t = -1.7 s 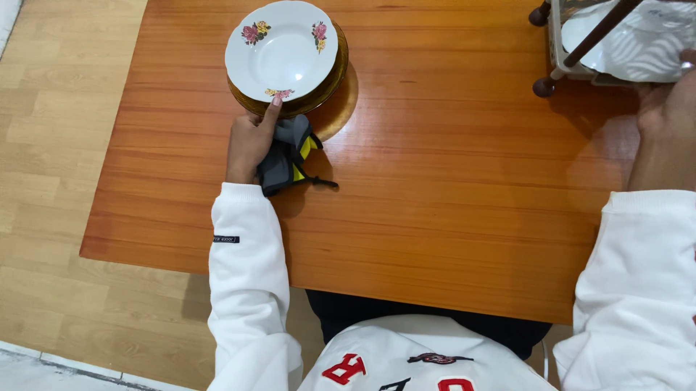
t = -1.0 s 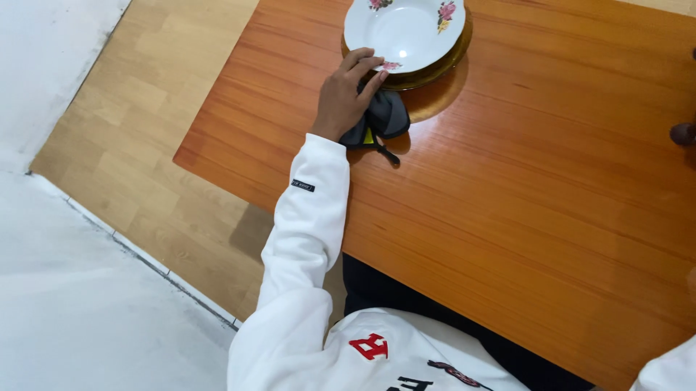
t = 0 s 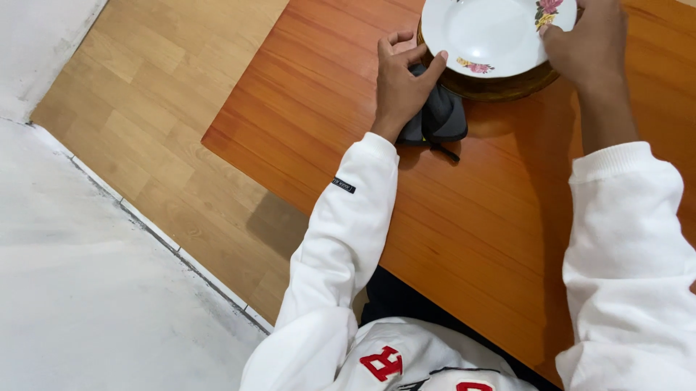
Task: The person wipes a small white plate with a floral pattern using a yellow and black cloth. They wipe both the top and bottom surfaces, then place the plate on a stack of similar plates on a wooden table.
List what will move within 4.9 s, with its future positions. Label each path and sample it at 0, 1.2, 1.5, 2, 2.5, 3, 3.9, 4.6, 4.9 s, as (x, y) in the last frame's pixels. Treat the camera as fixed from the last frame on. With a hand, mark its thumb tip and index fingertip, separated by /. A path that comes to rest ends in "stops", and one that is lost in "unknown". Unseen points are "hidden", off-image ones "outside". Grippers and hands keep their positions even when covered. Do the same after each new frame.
white floral plate: (498, 24) outside outside outside (682, 178) (688, 178) outside outside outside
yellow and black cloth: (436, 117) (561, 161) (573, 192) (582, 104) (565, 116) (631, 136) (674, 173) (650, 191) (631, 187)
left hand: (445, 55)/(432, 46) (598, 107)/(610, 97) (646, 149)/(626, 111) (585, 45)/(566, 70) (553, 51)/(555, 72) (608, 168)/(659, 158) (683, 198)/outside (634, 217)/outside (636, 225)/(685, 212)
right hand: (552, 28)/(563, 6) outside outside outside outside outside outside outside outside

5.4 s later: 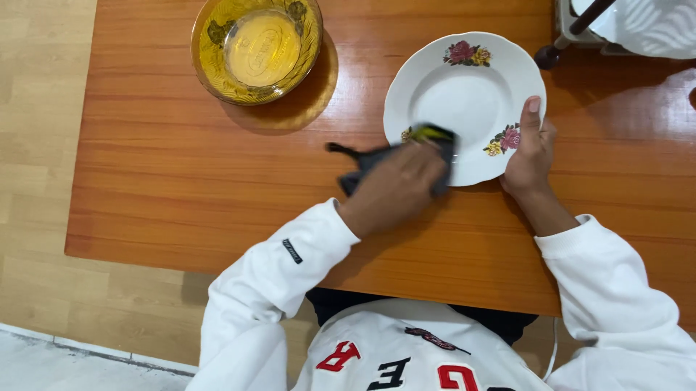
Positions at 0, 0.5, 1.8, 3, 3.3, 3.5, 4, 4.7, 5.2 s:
white floral plate: (464, 109) (473, 102) (475, 98) (474, 105) (474, 103) (476, 100) (492, 87) (508, 81) (529, 78)
yellow and black cloth: (411, 157) (408, 136) (402, 110) (437, 69) (460, 140) (452, 100) (437, 140) (416, 83) (467, 144)
left hand: (429, 181)/(439, 159) (417, 150)/(428, 129) (416, 127)/(424, 102) (451, 90)/(456, 34) (468, 176)/(489, 122) (465, 127)/(473, 68) (442, 155)/(457, 123) (436, 99)/(428, 73) (473, 158)/(487, 131)
right hand: (542, 105)/(502, 114) (539, 106)/(521, 104) (533, 100)/(519, 102) (555, 103)/(516, 92) (552, 110)/(504, 112) (545, 105)/(517, 107) (563, 101)/(530, 91) (581, 109)/(551, 95) (591, 124)/(590, 84)

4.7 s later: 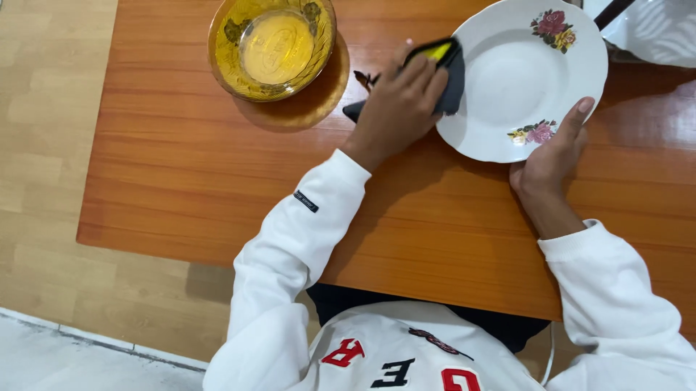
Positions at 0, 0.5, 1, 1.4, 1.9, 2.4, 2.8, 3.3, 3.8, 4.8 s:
white floral plate: (520, 80) (542, 76) (539, 81) (548, 76) (480, 107) (465, 87) (464, 111) (476, 119) (465, 106) (481, 128)
yellow and black cloth: (427, 80) (477, 141) (486, 165) (400, 35) (463, 205) (485, 190) (491, 127) (435, 100) (433, 144) (454, 74)
left hand: (447, 96)/(440, 70) (483, 156)/(498, 129) (499, 177)/(520, 142) (398, 44)/(383, 29) (407, 114)/(440, 112) (404, 138)/(402, 139) (405, 114)/(425, 113) (400, 105)/(443, 103) (391, 108)/(416, 96) (399, 110)/(435, 104)
right hand: (593, 109)/(563, 96) (604, 122)/(604, 83) (580, 111)/(611, 84) (593, 107)/(625, 90) (536, 112)/(529, 96) (476, 162)/(490, 127) (485, 173)/(479, 124) (426, 124)/(416, 85) (457, 156)/(426, 117) (451, 105)/(432, 64)

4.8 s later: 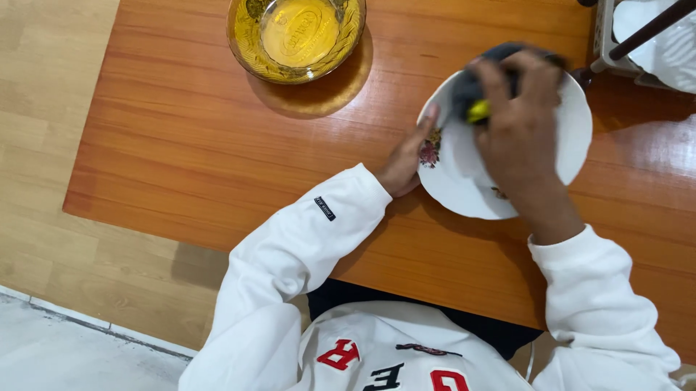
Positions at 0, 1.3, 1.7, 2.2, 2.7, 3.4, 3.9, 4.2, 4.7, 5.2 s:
white floral plate: (505, 139) (474, 97) (490, 120) (473, 118) (467, 99) (461, 94) (489, 131) (482, 144) stops
yellow and black cloth: (492, 83) (466, 140) (477, 92) (511, 85) (569, 89) (481, 125) (522, 88) (459, 111) (511, 97) (522, 95)
left hand: (425, 112)/(458, 110) (389, 99)/(421, 89) (407, 115)/(429, 120) (408, 116)/(429, 120) (392, 96)/(403, 90) (377, 79)/(407, 67) (413, 108)/(443, 121) (422, 142)/(436, 142) (404, 111)/(441, 130) (412, 108)/(428, 144)
right hand: (482, 113)/(473, 69) (473, 172)/(448, 139) (473, 116)/(451, 86) (505, 98)/(493, 71) (570, 112)/(539, 100) (465, 140)/(473, 139) (487, 104)/(495, 66) (434, 152)/(436, 105) (486, 122)/(484, 76) (497, 120)/(495, 73)

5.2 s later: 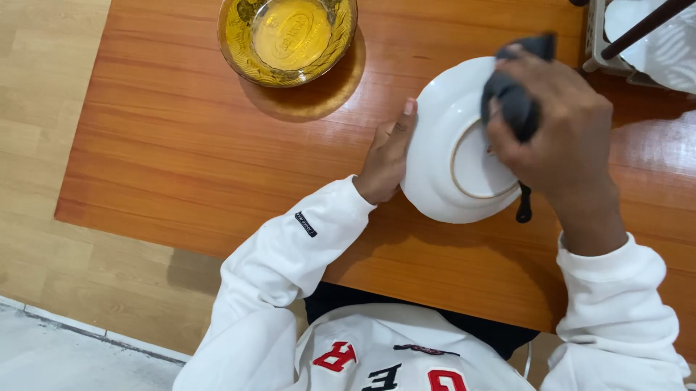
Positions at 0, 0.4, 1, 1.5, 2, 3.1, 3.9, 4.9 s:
white floral plate: (478, 142) (472, 131) (467, 121) (439, 102) (464, 114) (451, 90) (447, 80) (430, 97)
yellow and black cloth: (513, 93) (503, 83) (453, 101) (478, 121) (487, 109) (511, 140) (488, 144) (490, 137)
left hand: (405, 108)/(422, 144) (410, 111)/(427, 129) (406, 114)/(413, 145) (368, 88)/(400, 106) (397, 90)/(415, 128) (377, 96)/(396, 125) (378, 112)/(381, 144) (352, 93)/(388, 82)
right hand: (489, 119)/(486, 72) (475, 106)/(486, 60) (433, 143)/(432, 102) (459, 130)/(501, 91) (465, 120)/(480, 71) (508, 155)/(512, 115) (483, 146)/(491, 104) (490, 129)/(505, 108)

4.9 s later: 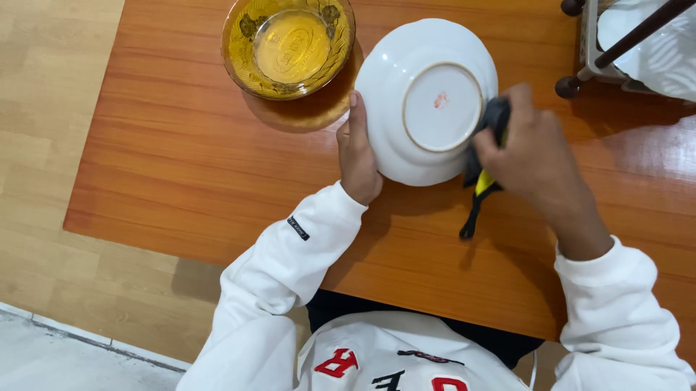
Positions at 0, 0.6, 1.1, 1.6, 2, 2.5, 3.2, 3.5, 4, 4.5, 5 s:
white floral plate: (428, 103) (456, 128) (467, 145) (430, 91) (466, 132) (459, 108) (477, 115) (450, 160) (457, 142) (476, 116) (444, 98)
yellow and black cloth: (488, 141) (484, 66) (436, 98) (521, 90) (539, 77) (540, 48) (539, 40) (468, 80) (483, 78) (526, 165) (573, 66)
left hand: (351, 100)/(388, 89) (382, 103)/(410, 126) (389, 117)/(415, 145) (329, 87)/(371, 70) (417, 122)/(428, 124) (410, 131)/(414, 128) (433, 151)/(422, 166) (443, 172)/(438, 178) (427, 160)/(418, 174) (421, 164)/(428, 147) (426, 143)/(418, 122)
right hand: (488, 133)/(503, 112) (479, 125)/(464, 100) (423, 154)/(416, 130) (499, 96)/(514, 59) (522, 82)/(524, 56) (512, 85)/(510, 48) (571, 65)/(550, 38) (445, 163)/(437, 121) (450, 154)/(443, 118) (589, 64)/(546, 90) (605, 70)/(608, 48)

